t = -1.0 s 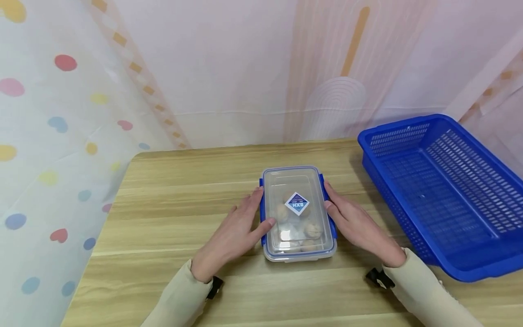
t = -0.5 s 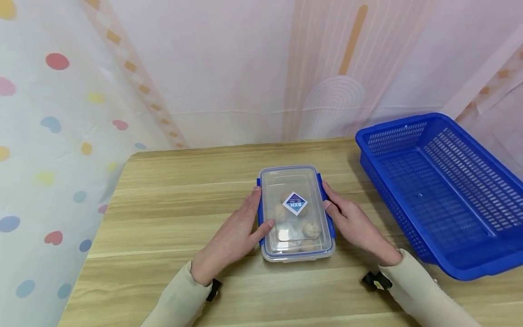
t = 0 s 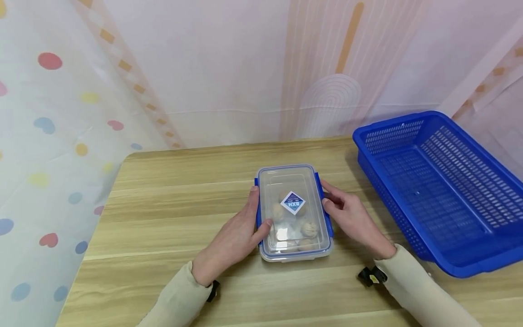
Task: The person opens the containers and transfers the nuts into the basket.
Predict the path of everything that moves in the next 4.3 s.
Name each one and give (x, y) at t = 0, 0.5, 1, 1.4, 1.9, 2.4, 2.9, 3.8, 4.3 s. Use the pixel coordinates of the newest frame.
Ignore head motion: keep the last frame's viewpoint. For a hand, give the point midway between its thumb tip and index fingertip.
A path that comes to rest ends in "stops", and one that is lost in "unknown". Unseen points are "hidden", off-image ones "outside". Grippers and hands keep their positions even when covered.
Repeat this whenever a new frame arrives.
left hand: (251, 202) (252, 202) (254, 202) (255, 203) (255, 202) (256, 203) (256, 202) (244, 194) (245, 199)
right hand: (308, 189) (309, 190) (309, 191) (310, 193) (313, 190) (311, 193) (309, 194) (291, 201) unknown

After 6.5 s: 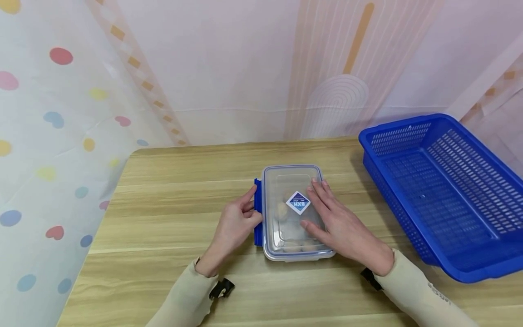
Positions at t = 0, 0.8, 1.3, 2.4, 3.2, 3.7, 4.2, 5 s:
clear plastic lid with blue seal: (297, 212) (297, 212) (297, 212) (297, 212) (296, 211) (297, 210) (297, 207) (295, 190)
left hand: (246, 200) (242, 200) (244, 199) (249, 204) (255, 208) (255, 208) (254, 206) (246, 191)

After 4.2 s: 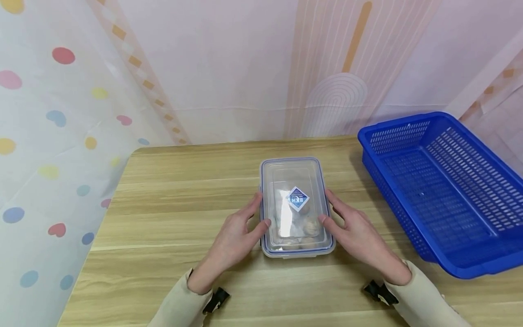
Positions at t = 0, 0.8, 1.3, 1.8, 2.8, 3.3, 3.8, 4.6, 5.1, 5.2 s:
clear plastic lid with blue seal: (297, 205) (294, 189) (295, 178) (300, 174) (306, 188) (302, 186) (296, 184) (270, 188) (244, 190) (238, 192)
left hand: (253, 205) (245, 190) (245, 185) (250, 185) (247, 190) (244, 186) (243, 186) (217, 186) (193, 188) (187, 190)
right hand: (310, 200) (315, 186) (323, 175) (323, 177) (328, 181) (332, 180) (321, 185) (298, 187) (272, 194) (265, 195)

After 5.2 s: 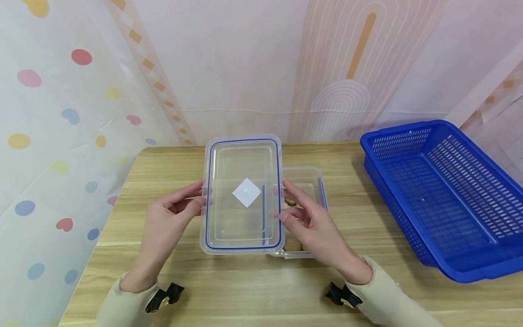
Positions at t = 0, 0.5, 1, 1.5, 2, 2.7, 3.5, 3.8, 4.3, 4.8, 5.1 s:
clear plastic lid with blue seal: (244, 193) (216, 201) (198, 208) (191, 214) (193, 223) stops
left hand: (193, 190) (168, 196) (151, 201) (147, 206) (153, 213) (156, 219) (150, 211) (157, 206) (185, 206) (218, 203) (235, 206)
right hand: (270, 197) (239, 206) (219, 215) (210, 219) (211, 224) (213, 228) (215, 236) (217, 238) (243, 233) (269, 217) (276, 213)

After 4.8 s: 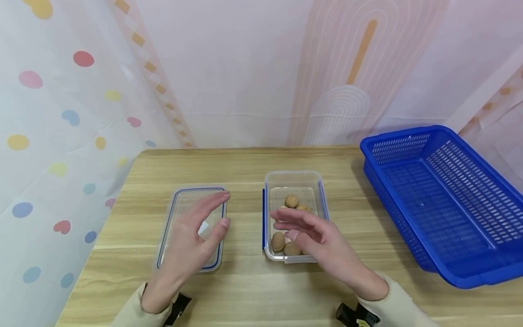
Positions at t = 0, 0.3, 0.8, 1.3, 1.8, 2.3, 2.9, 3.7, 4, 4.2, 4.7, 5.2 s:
pale walnut: (283, 215) (283, 215) (283, 215) (283, 215) (283, 215) (283, 216) (283, 217) (288, 218) (290, 219) (293, 219) (307, 219) (334, 214)
left hand: (218, 206) (236, 210) (254, 211) (261, 218) (262, 223) (262, 223) (258, 216) unknown
right hand: (270, 221) (277, 217) (277, 215) (273, 213) (270, 213) (269, 215) (269, 217) (274, 218) (278, 220) (280, 220) (295, 218) (324, 213)

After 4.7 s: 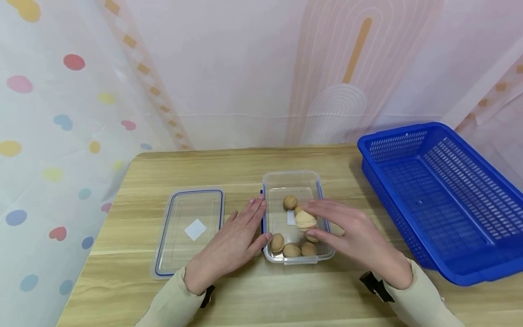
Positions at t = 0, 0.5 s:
pale walnut: (306, 220) (332, 214)
right hand: (294, 219) (322, 214)

